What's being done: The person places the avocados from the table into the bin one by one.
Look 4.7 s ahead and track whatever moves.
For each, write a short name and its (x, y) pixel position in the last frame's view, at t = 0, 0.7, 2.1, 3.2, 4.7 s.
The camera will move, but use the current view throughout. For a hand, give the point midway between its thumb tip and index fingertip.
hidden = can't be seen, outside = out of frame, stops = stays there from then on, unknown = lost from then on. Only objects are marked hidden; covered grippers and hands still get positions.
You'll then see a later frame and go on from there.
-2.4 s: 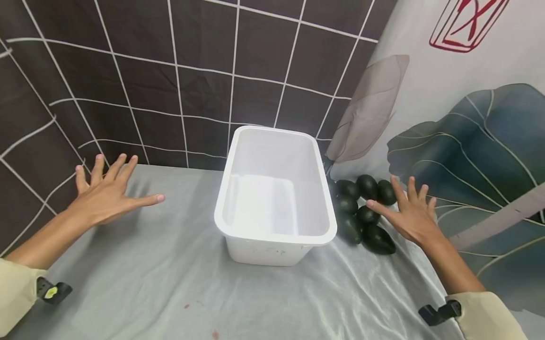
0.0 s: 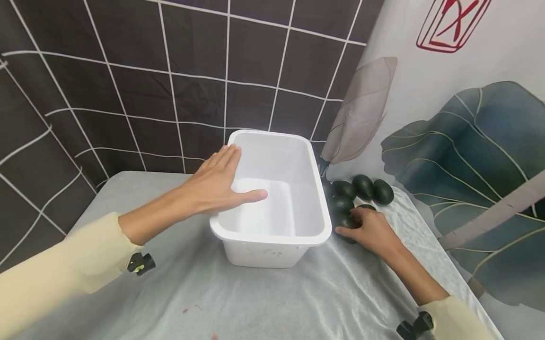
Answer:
dark green avocado: (346, 227) (345, 223) (355, 206) (346, 164) (311, 140)
right hand: (347, 223) (345, 224) (356, 205) (349, 163) (315, 138)

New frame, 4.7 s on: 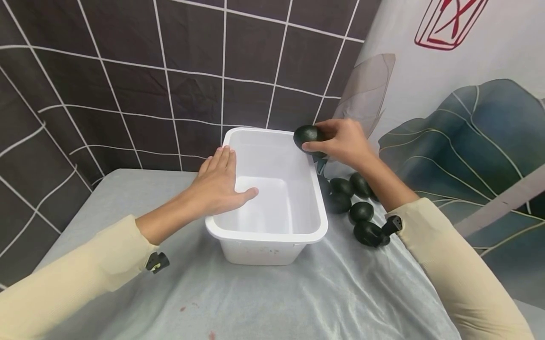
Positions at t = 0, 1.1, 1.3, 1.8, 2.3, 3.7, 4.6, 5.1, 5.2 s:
dark green avocado: (309, 138) (281, 200) stops
right hand: (313, 136) (296, 143) (298, 143) (305, 143) (312, 147) (329, 171) (344, 190) (351, 200) (352, 202)

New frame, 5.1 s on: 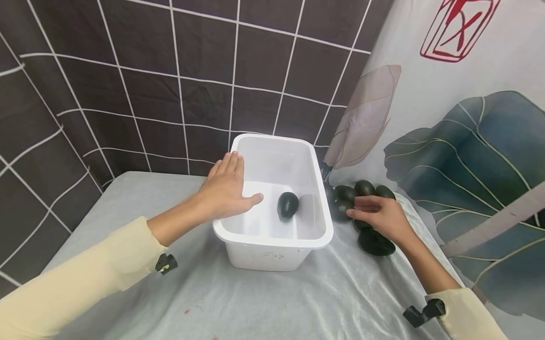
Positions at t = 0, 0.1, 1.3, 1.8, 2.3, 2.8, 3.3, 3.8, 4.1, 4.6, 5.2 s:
dark green avocado: (376, 243) (376, 243) (377, 243) (374, 240) (371, 233) (370, 228) (369, 218) (367, 209) (363, 203) (360, 192) (353, 183)
right hand: (356, 207) (357, 209) (380, 237) (377, 241) (374, 235) (374, 228) (373, 218) (371, 208) (368, 203) (365, 193) (358, 182)

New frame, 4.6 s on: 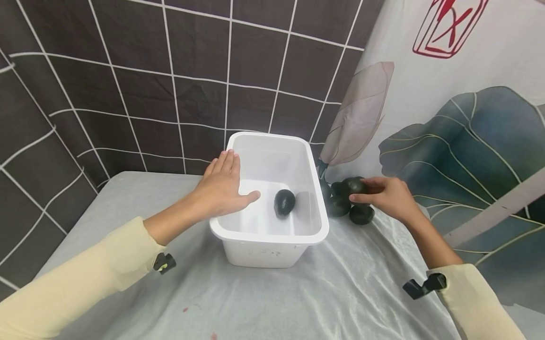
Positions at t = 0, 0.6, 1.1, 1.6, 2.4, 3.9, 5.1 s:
dark green avocado: (355, 188) (348, 179) (344, 171) (338, 163) (324, 154) (282, 179) (273, 227)
right hand: (360, 189) (353, 178) (348, 170) (341, 162) (327, 152) (294, 155) (309, 155)

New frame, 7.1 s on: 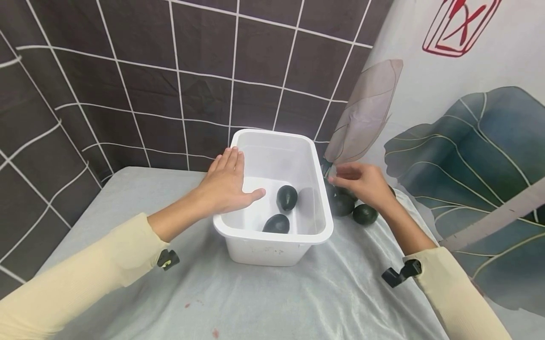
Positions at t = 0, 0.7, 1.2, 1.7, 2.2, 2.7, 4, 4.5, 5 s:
dark green avocado: (364, 214) (364, 214) (364, 214) (364, 214) (365, 214) (365, 212) (374, 198) (372, 187) (364, 175)
right hand: (337, 175) (347, 187) (358, 195) (366, 203) (368, 207) (369, 213) (378, 200) (376, 187) (368, 175)

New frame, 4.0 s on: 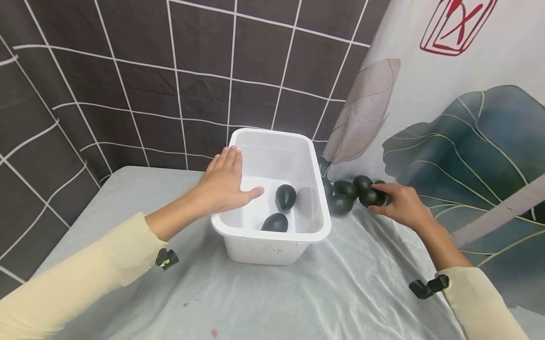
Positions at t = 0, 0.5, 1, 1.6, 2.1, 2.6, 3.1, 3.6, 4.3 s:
dark green avocado: (372, 196) (370, 185) (362, 174) (345, 162) (335, 151) (323, 144) (304, 147) (293, 157) (248, 177)
right hand: (377, 199) (375, 186) (366, 174) (350, 161) (338, 151) (327, 144) (309, 146) (296, 157) (302, 159)

